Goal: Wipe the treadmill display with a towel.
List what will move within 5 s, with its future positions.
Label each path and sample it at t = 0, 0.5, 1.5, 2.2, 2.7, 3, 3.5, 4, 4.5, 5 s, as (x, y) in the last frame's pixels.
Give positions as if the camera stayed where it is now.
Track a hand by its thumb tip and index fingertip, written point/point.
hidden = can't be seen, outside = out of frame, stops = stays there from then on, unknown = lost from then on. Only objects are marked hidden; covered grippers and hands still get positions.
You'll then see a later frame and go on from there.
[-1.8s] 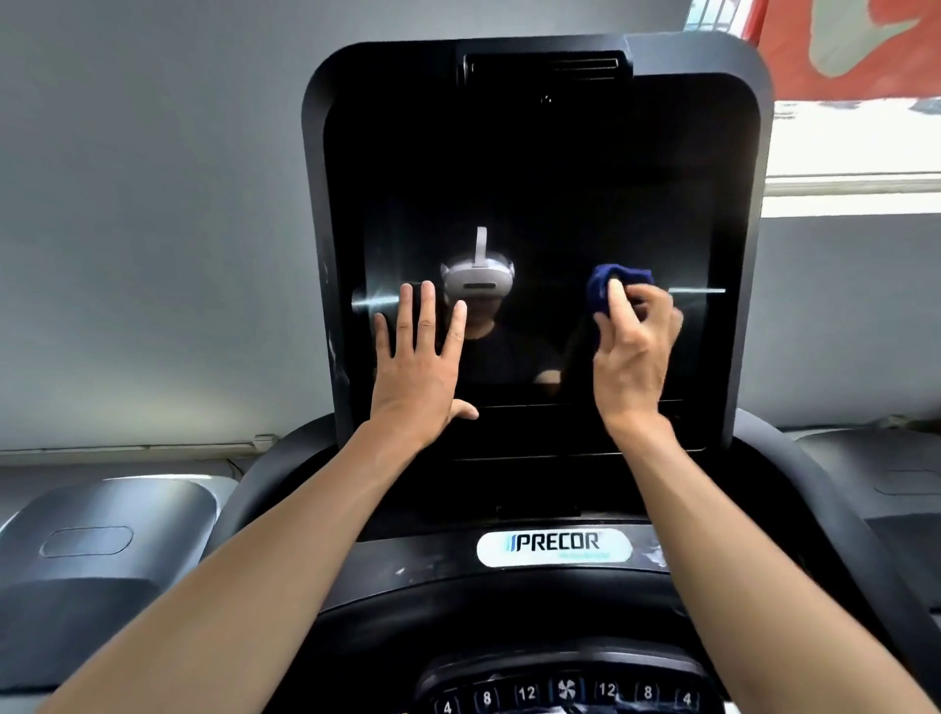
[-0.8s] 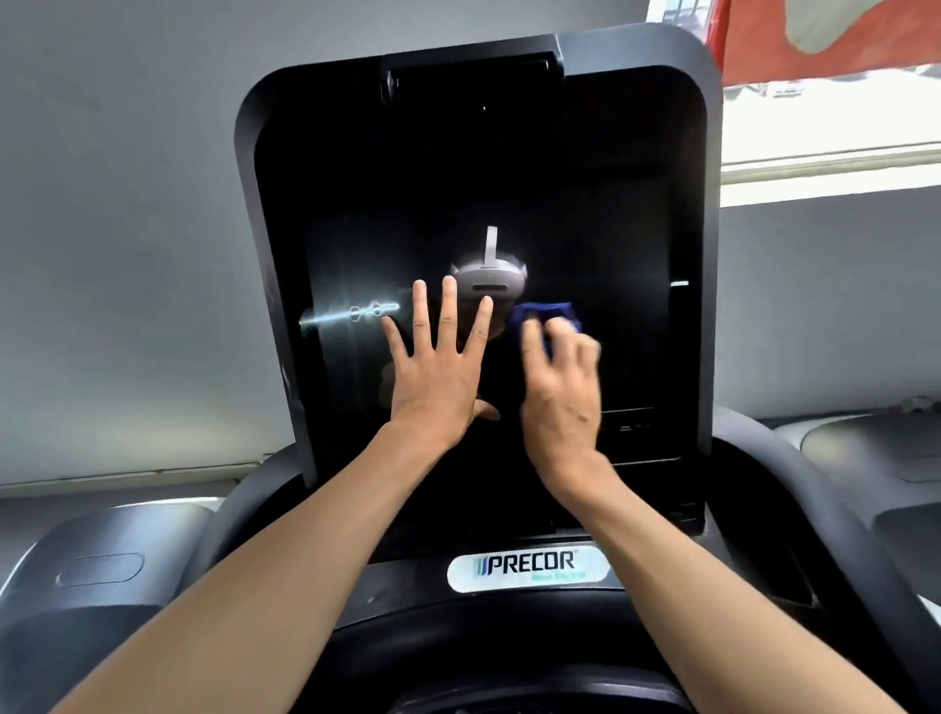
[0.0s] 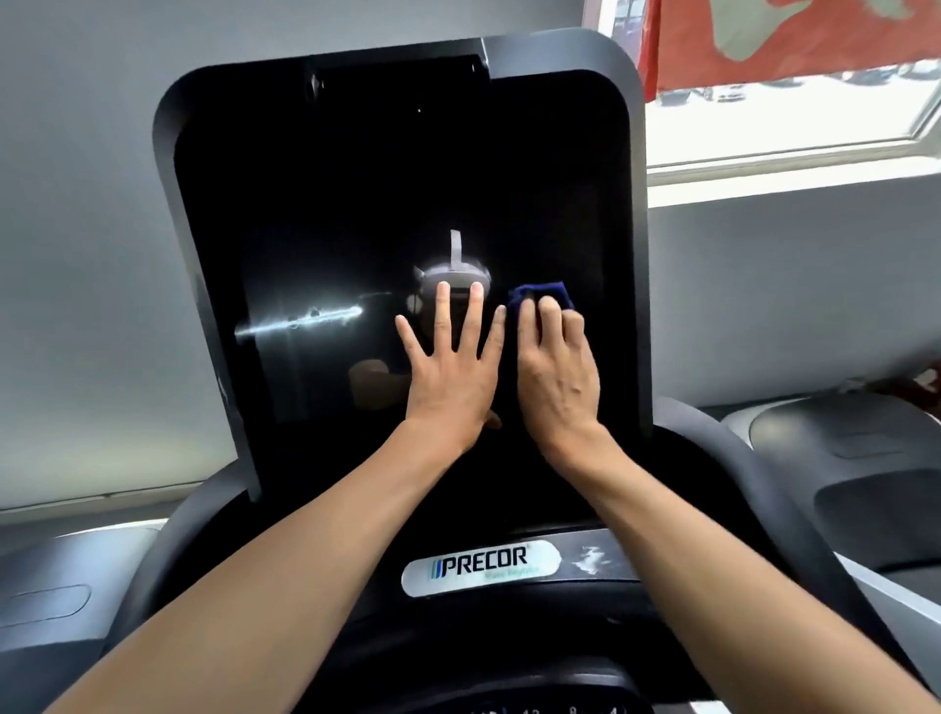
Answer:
dark blue towel: (540, 302) (628, 355) (628, 352) (571, 329) (599, 258) (528, 282) (559, 270) (566, 232) (516, 224) (413, 271)
left hand: (501, 417)/(493, 304) (502, 419)/(493, 304) (503, 421)/(494, 306) (504, 410)/(498, 304) (482, 370)/(482, 279) (481, 373)/(481, 280) (480, 372)/(480, 282) (434, 383)/(406, 288) (431, 387)/(401, 292) (406, 401)/(387, 300)
right hand: (542, 343)/(542, 306) (628, 397)/(627, 371) (631, 403)/(640, 356) (565, 376)/(577, 329) (604, 312)/(602, 258) (546, 335)/(532, 282) (579, 313)/(561, 268) (558, 271)/(569, 226) (511, 266)/(515, 215) (424, 306)/(408, 277)

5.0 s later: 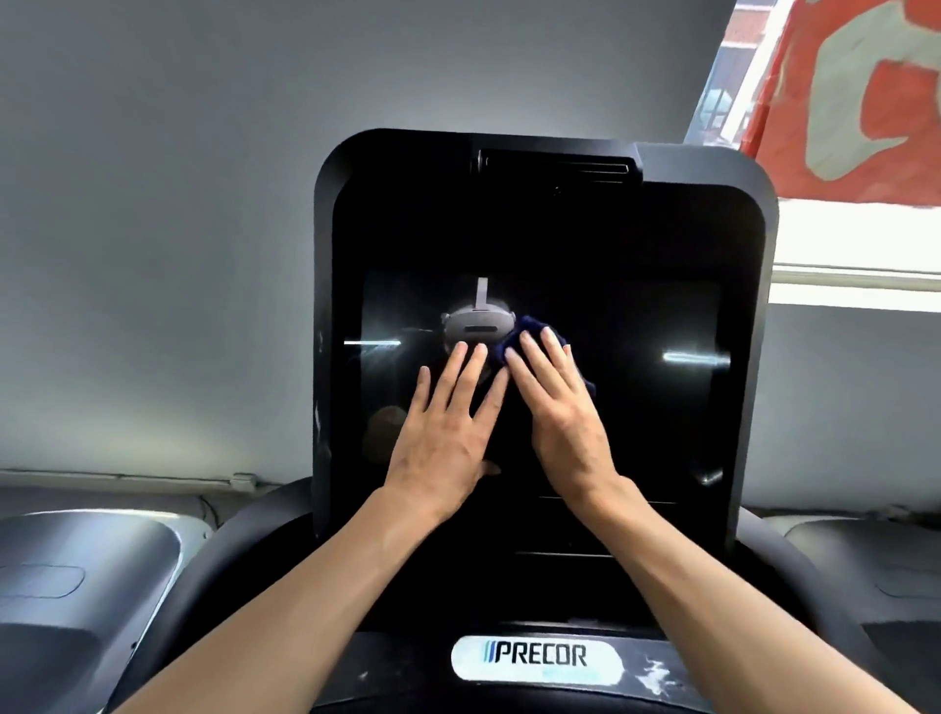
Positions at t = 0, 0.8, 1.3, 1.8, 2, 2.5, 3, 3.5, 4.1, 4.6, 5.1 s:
dark blue towel: (531, 342) (491, 357) (482, 305) (387, 323) (415, 339) (401, 310) (371, 310) (390, 258) (372, 255) (371, 237) (367, 240)
left hand: (494, 466)/(501, 366) (463, 470)/(407, 372) (440, 462)/(407, 374) (378, 471)/(372, 397) (366, 471)/(369, 404) (349, 474)/(355, 407) (353, 478)/(353, 418) (385, 439)/(360, 375) (419, 441)/(362, 347) (429, 456)/(383, 336) (419, 329)/(383, 249)
right hand: (537, 379)/(522, 346) (521, 389)/(482, 361) (501, 332)/(482, 298) (412, 363)/(379, 325) (440, 367)/(400, 341) (410, 349)/(384, 307) (382, 349)/(353, 310) (413, 295)/(378, 240) (389, 290)/(357, 244) (387, 268)/(350, 224) (399, 316)/(388, 252)

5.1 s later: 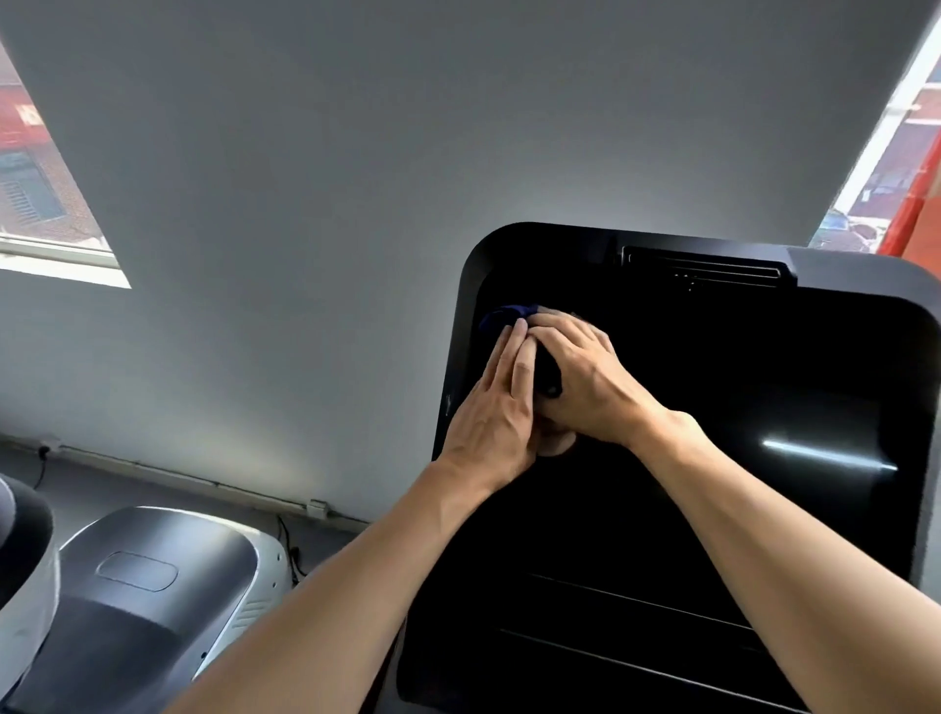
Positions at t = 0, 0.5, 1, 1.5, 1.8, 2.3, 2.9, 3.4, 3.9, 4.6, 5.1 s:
dark blue towel: (510, 322) (529, 324) (566, 347) (583, 371) (620, 364) (626, 373) (713, 369) (700, 383) (733, 367) (778, 384) (862, 366)
left hand: (553, 412)/(524, 332) (546, 351)/(525, 323) (584, 379)/(578, 325) (597, 410)/(597, 352) (646, 395)/(634, 341) (634, 405)/(628, 349) (728, 409)/(724, 352) (701, 418)/(707, 371) (747, 395)/(742, 346) (776, 425)/(784, 377) (885, 401)/(880, 353)
right hand: (529, 394)/(524, 332) (570, 453)/(602, 353) (602, 465)/(649, 385) (618, 465)/(698, 402) (621, 470)/(699, 406) (644, 505)/(700, 419) (704, 485)/(798, 416) (704, 490)/(799, 419) (798, 505)/(932, 437) (785, 536)/(918, 445) (904, 550)/outside

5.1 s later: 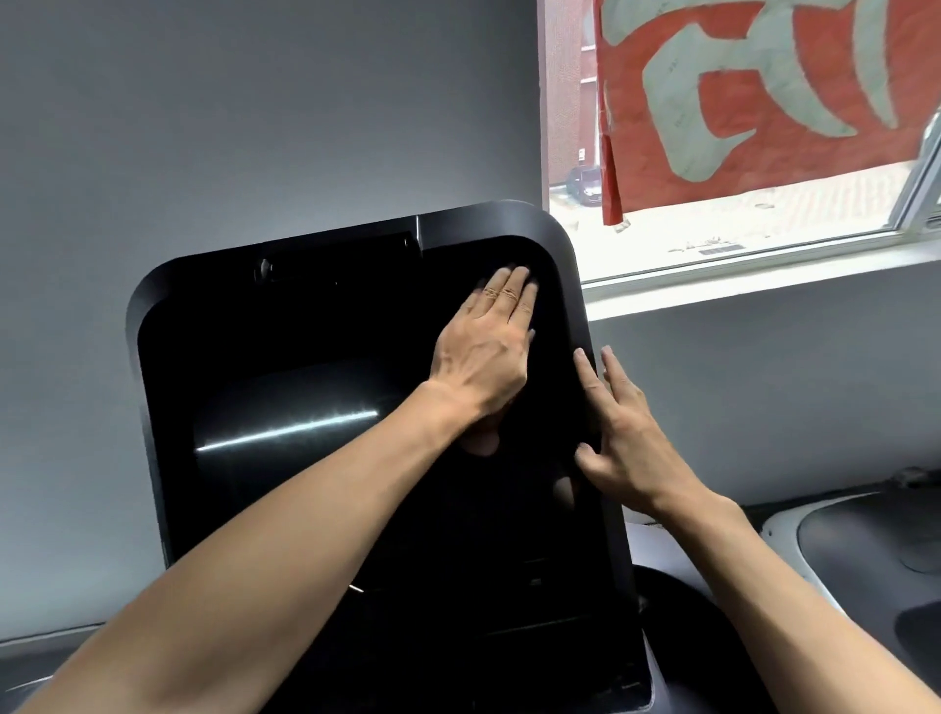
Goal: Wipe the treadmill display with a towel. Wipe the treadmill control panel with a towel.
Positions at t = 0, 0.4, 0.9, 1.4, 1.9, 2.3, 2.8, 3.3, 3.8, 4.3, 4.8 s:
dark blue towel: (507, 302) (526, 336) (548, 452) (526, 302) (463, 309) (340, 343) (175, 384) (211, 557) (145, 610) (115, 711) (145, 710)
left hand: (526, 327)/(523, 286) (534, 378)/(544, 331) (567, 516)/(572, 457) (545, 342)/(537, 296) (483, 344)/(473, 299) (360, 364)/(340, 317) (213, 409)/(183, 368) (203, 620)/(215, 561) (129, 658)/(103, 581) outside/(81, 713) outside/(113, 692)
right hand: (585, 448)/(578, 350) (632, 443)/(575, 351) (620, 450)/(581, 357) (609, 443)/(580, 352) (531, 371)/(538, 315) (440, 379)/(451, 324) (371, 409)/(392, 354) (318, 516)/(309, 450) (125, 596)/(127, 587) (135, 690)/(135, 682) outside/(151, 699)

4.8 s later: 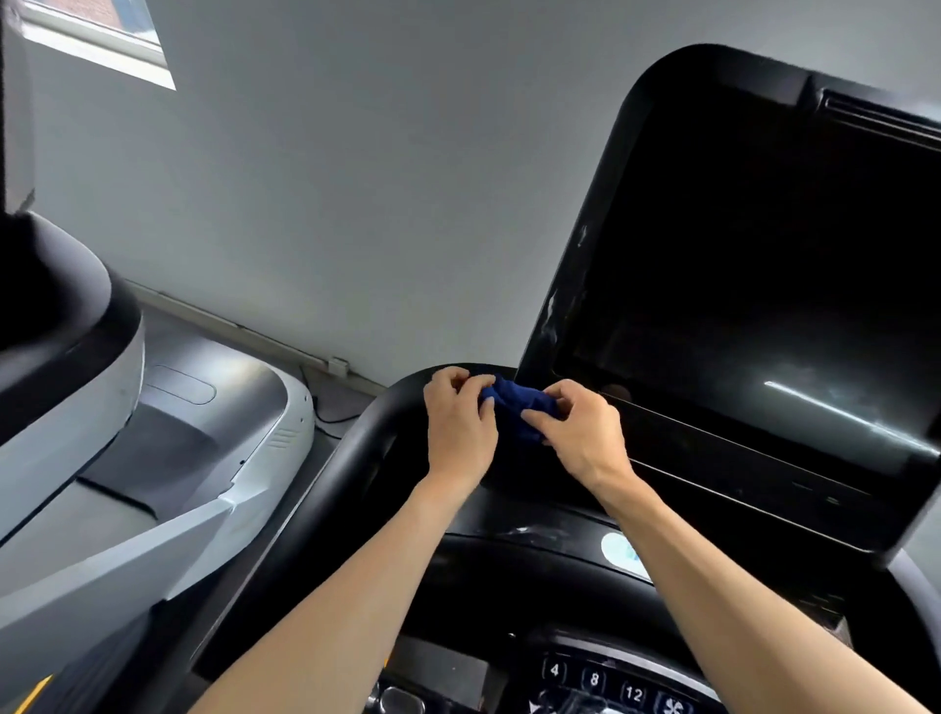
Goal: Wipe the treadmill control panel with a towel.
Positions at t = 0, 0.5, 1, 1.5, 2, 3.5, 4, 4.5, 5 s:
dark blue towel: (520, 408) (536, 414) (535, 378) (533, 373) (530, 378) (547, 352) (558, 317) (544, 319) (548, 325)
left hand: (483, 401)/(488, 383) (535, 407)/(503, 371) (546, 387)/(525, 354) (544, 386)/(536, 364) (537, 387)/(532, 367) (545, 363)/(535, 334) (551, 317)/(544, 299) (538, 308)/(533, 307) (537, 312)/(535, 315)
right hand: (524, 413)/(534, 403) (571, 381)/(601, 312) (559, 388)/(596, 274) (560, 397)/(594, 273) (561, 400)/(593, 274) (563, 397)/(592, 277) (569, 401)/(595, 277) stops

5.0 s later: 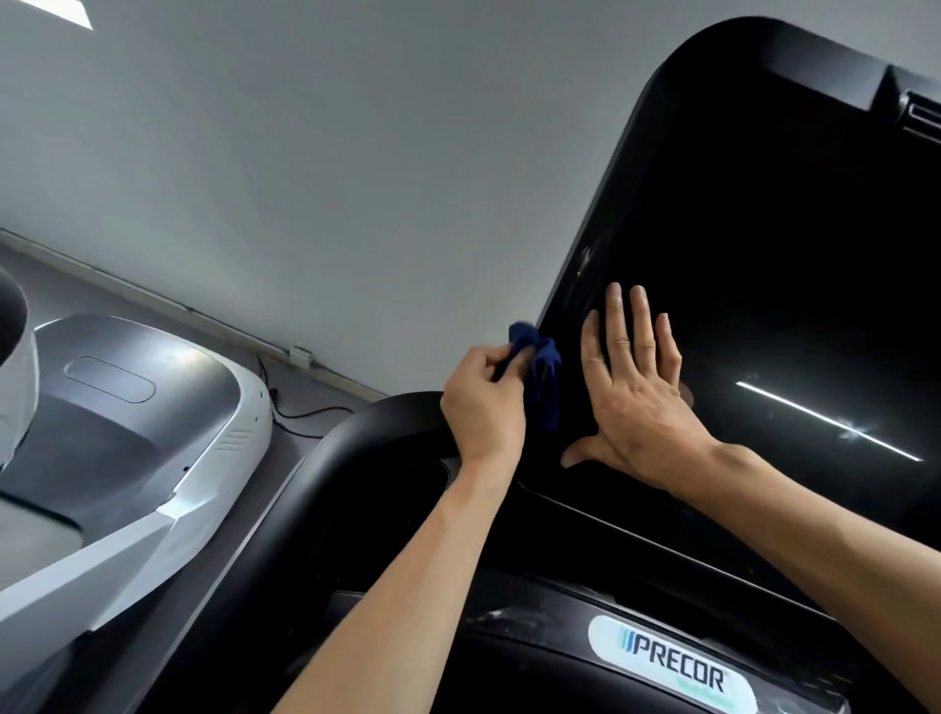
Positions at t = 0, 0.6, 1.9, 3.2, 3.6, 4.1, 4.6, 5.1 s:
dark blue towel: (537, 368) (548, 338) (534, 372) (535, 386) (565, 311) (580, 290) (588, 263) (564, 294)
left hand: (523, 351)/(520, 354) (541, 322)/(533, 331) (537, 357)/(534, 347) (534, 390)/(510, 348) (557, 309)/(578, 318) (577, 285)/(591, 272) (606, 284)/(567, 234) (583, 327)/(577, 275)
right hand: (558, 468)/(594, 315) (561, 470)/(595, 315) (560, 468)/(593, 315) (558, 463)/(594, 315) (611, 360)/(667, 212) (612, 356)/(668, 215) (610, 354)/(663, 215) (610, 355)/(660, 217)

